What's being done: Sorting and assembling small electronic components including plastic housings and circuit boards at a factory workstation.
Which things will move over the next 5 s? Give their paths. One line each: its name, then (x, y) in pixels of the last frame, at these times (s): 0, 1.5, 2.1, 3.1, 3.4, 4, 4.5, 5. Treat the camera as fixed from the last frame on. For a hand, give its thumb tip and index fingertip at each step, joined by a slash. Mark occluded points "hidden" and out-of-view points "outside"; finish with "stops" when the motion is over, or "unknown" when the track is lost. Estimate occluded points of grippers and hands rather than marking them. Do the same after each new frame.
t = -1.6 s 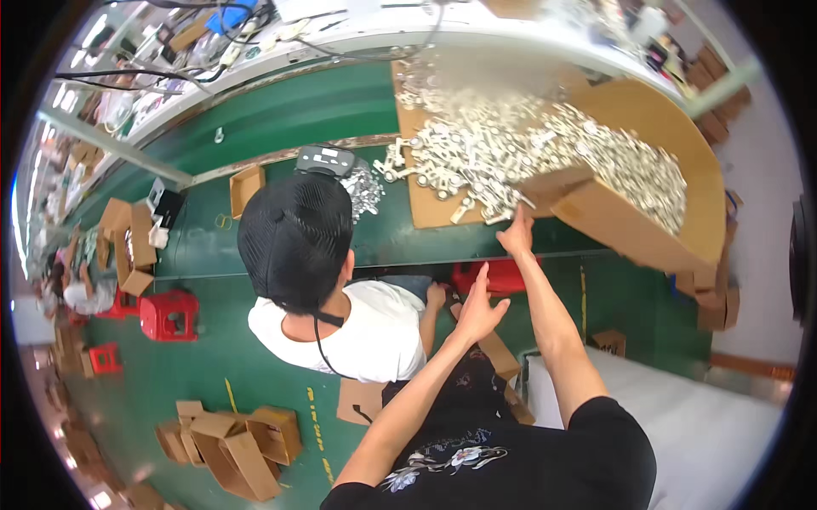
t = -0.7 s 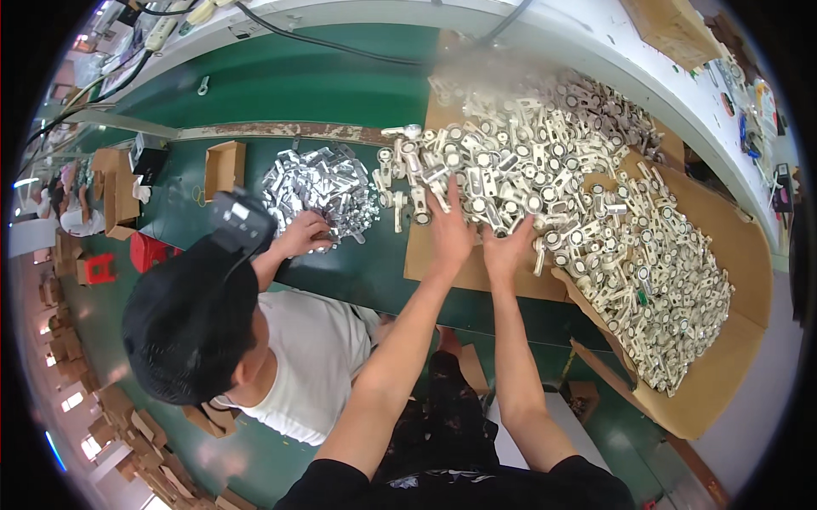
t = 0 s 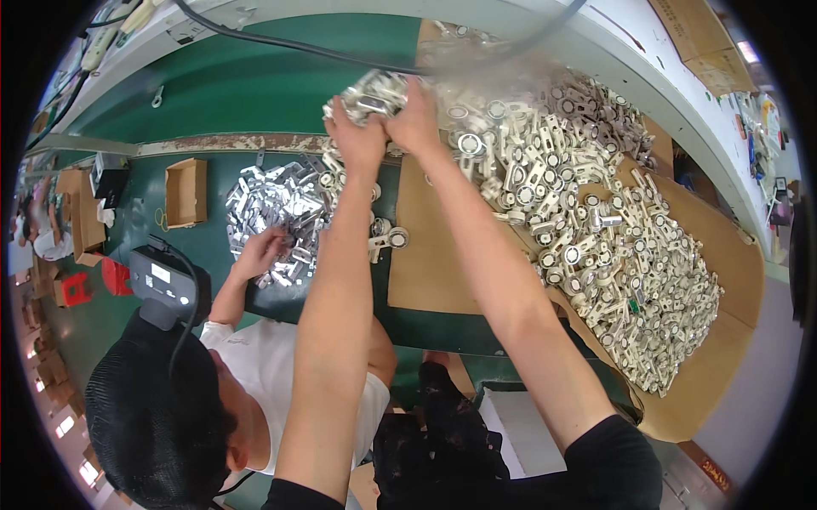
bunch of white plastic housings: (374, 99) (318, 103) (322, 94) (345, 93) (395, 95) stops
left hand: (374, 116)/(331, 98) (382, 113)/(379, 70) (403, 125)/(396, 95) (354, 61)/(318, 42) (438, 128)/(427, 88) (593, 334)/(619, 320) (592, 314)/(601, 310) (585, 294)/(599, 288)
right hand: (384, 113)/(415, 76) (500, 55)/(502, 33) (544, 93)/(554, 79) (554, 101)/(552, 77) (639, 192)/(644, 170) (703, 276)/(713, 270) (703, 301)/(699, 298) (654, 298)/(660, 304)

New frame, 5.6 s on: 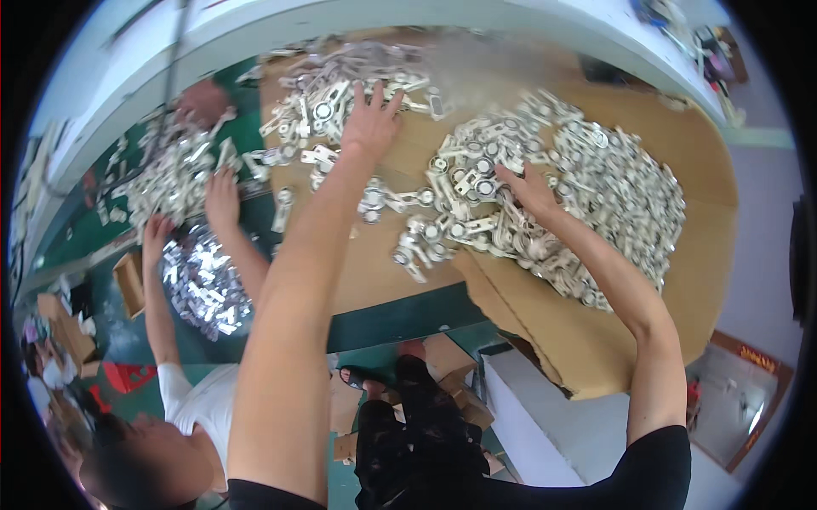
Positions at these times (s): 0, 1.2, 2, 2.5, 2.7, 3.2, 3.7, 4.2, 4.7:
small shallow cardboard tray: (130, 283) (130, 283) (130, 283) (130, 283) (130, 283) (130, 283) (147, 279) (140, 294) (140, 294)
bunch of white plastic housings: (472, 166) (349, 230) (240, 166) (82, 224) (82, 224) (82, 224) (82, 224) (118, 175) (150, 160)
left hand: (395, 140)/(408, 114) (375, 236)/(361, 200) (326, 196)/(290, 161) (340, 450)/(335, 434) (289, 458)/(286, 449) (193, 447)/(187, 438) (139, 337)/(135, 325) (104, 269)/(100, 259) (118, 160)/(116, 149)
right hand: (500, 168)/(527, 160) (466, 224)/(447, 181) (297, 145)/(276, 104) (330, 217)/(332, 207) (345, 311)/(352, 308) (198, 415)/(194, 406) (156, 308)/(149, 292) (162, 162)/(174, 141) (228, 101)/(245, 85)

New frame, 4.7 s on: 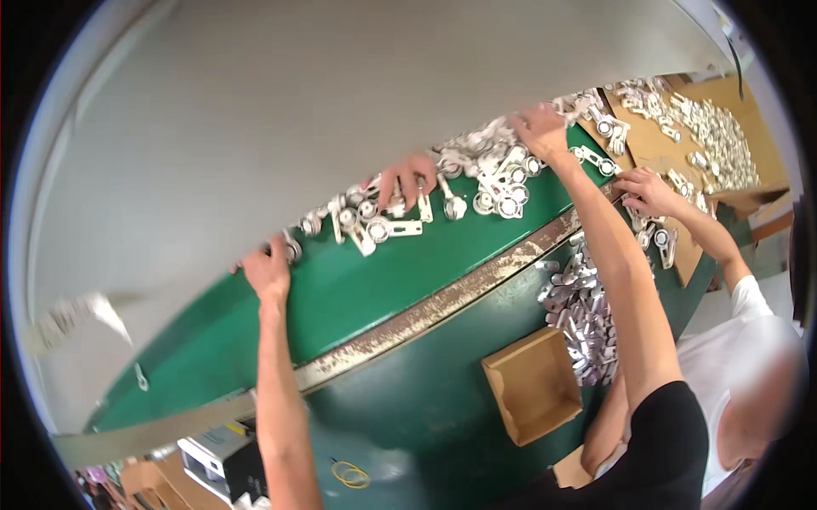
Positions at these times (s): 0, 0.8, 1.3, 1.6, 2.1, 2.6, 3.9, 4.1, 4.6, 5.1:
bunch of white plastic housings: (440, 185) (357, 275) (325, 375) (355, 438) (373, 391) (361, 424) (363, 442) (373, 445) (381, 447) (394, 436)
left hand: (285, 230)/(269, 217) (313, 224)/(329, 217) (328, 324)/(340, 308) (339, 380)/(346, 364) (366, 237)/(345, 227) (366, 353)/(357, 341) (313, 395)/(297, 371) (376, 363)/(361, 328) (383, 412)/(381, 396) (368, 382)/(371, 359)
right hand: (513, 118)/(517, 105) (380, 237)/(378, 195) (376, 349)/(360, 320) (437, 374)/(416, 341) (382, 262)/(378, 221) (390, 359)/(363, 333) (393, 346)/(384, 318) (418, 364)/(413, 338) (466, 354)/(449, 332) (445, 341)/(440, 335)

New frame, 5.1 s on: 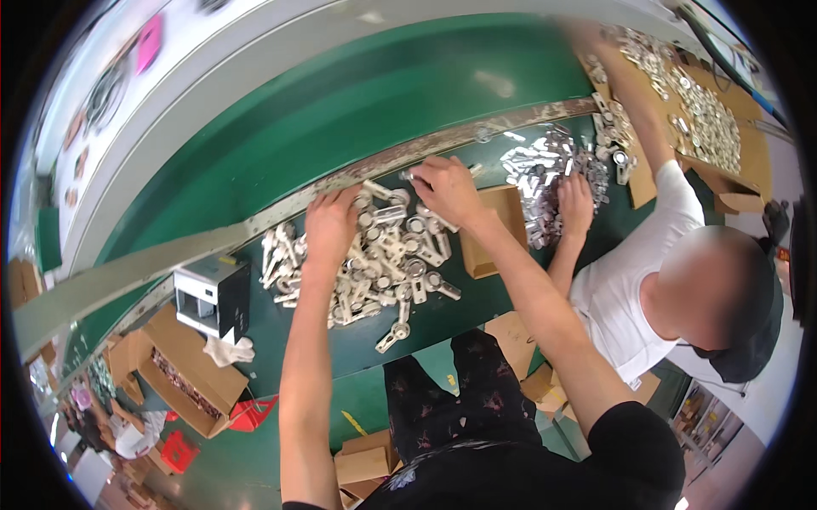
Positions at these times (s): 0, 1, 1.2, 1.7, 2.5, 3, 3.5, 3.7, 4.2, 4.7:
white housing with round head: (345, 195) (365, 178) (332, 187) (293, 237) (308, 315) (323, 347) (329, 328) (325, 335) hidden hidden
left hand: (350, 208)/(355, 187) (361, 182)/(355, 165) (332, 190)/(324, 175) (289, 243)/(286, 225) (321, 316)/(302, 301) (336, 350)/(319, 334) (334, 336)/(330, 316) (328, 341)/(323, 320) (355, 388)/(352, 375) (450, 402)/(442, 393)
right hand: (419, 177)/(416, 172) (497, 109)/(505, 92) (487, 124)/(486, 104) (482, 175)/(479, 159) (406, 230)/(397, 222) (399, 354)/(398, 351) (481, 371)/(480, 372) (463, 414)/(461, 420) (473, 407)/(470, 406) (564, 352)/(560, 351)

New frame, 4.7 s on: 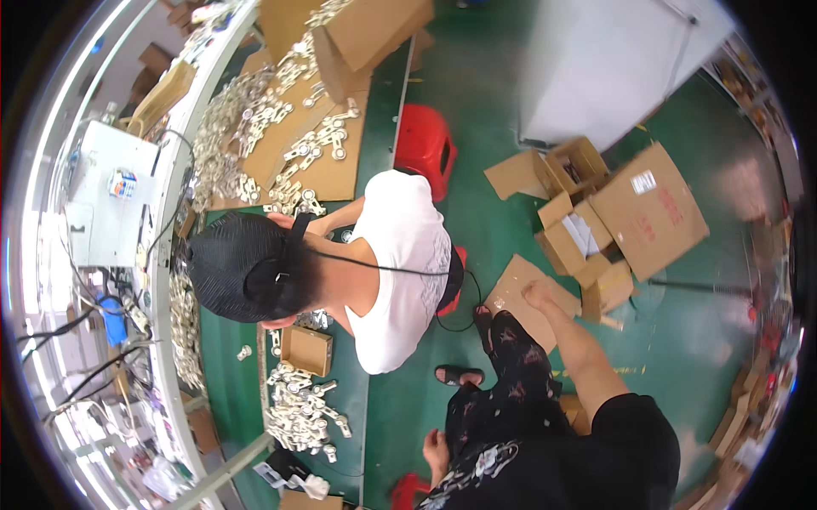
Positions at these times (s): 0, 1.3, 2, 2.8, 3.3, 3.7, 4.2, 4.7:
red plastic stool: (424, 147) (478, 160) (501, 415) hidden hidden hidden hidden hidden
white housing with round head: (244, 352) (244, 352) (244, 352) (237, 387) (282, 401) (321, 411) (310, 426) (316, 411)
left hand: (439, 428)/(435, 424) (480, 453)/(480, 453) (303, 443)/(297, 439) (246, 384)/(237, 378) (285, 395)/(284, 384) (313, 418)/(314, 409) (317, 421)/(307, 412) (325, 407)/(314, 397)
right hand: (524, 287)/(524, 288) (524, 165)/(529, 167) (538, 398)/(564, 382) (451, 363)/(452, 357) (383, 383)/(381, 384) (333, 349)/(324, 346) (337, 359)/(330, 356) (334, 368)/(324, 367)

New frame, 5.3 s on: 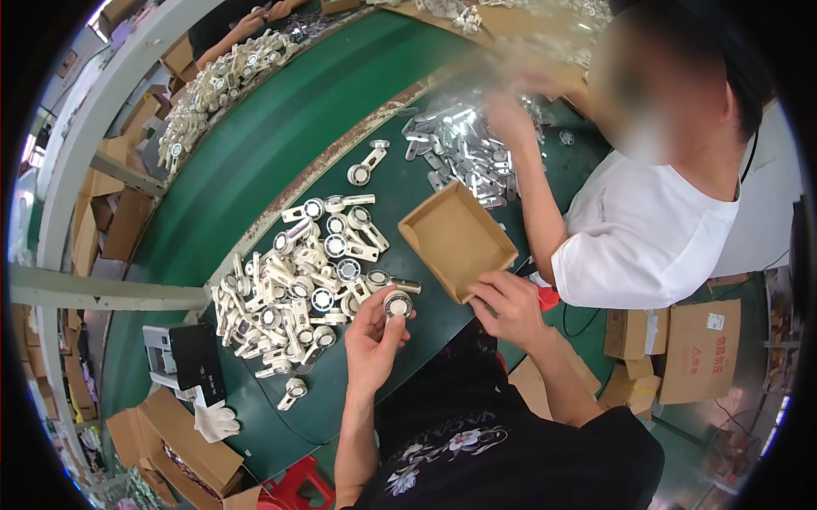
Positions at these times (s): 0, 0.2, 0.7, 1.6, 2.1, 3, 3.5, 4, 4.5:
small shallow cardboard tray: (457, 241) (446, 226) (449, 234) (447, 219) (456, 213) (443, 216) stops
white housing with round head: (398, 306) (397, 308) (395, 314) (396, 311) (399, 312) (372, 314) (380, 314) stops
left hand: (400, 314)/(394, 286) (398, 316)/(392, 288) (399, 323)/(391, 295) (399, 320)/(392, 293) (401, 321)/(393, 293) (372, 328)/(367, 305) (378, 327)/(374, 305) stops
right hand: (478, 298)/(475, 287) (466, 284)/(465, 272) (467, 297)/(469, 275) (465, 284)/(476, 261) (475, 274)/(484, 252) (415, 147)/(414, 131) (421, 123)/(427, 87) (428, 121)/(438, 106) (428, 109)/(444, 105)

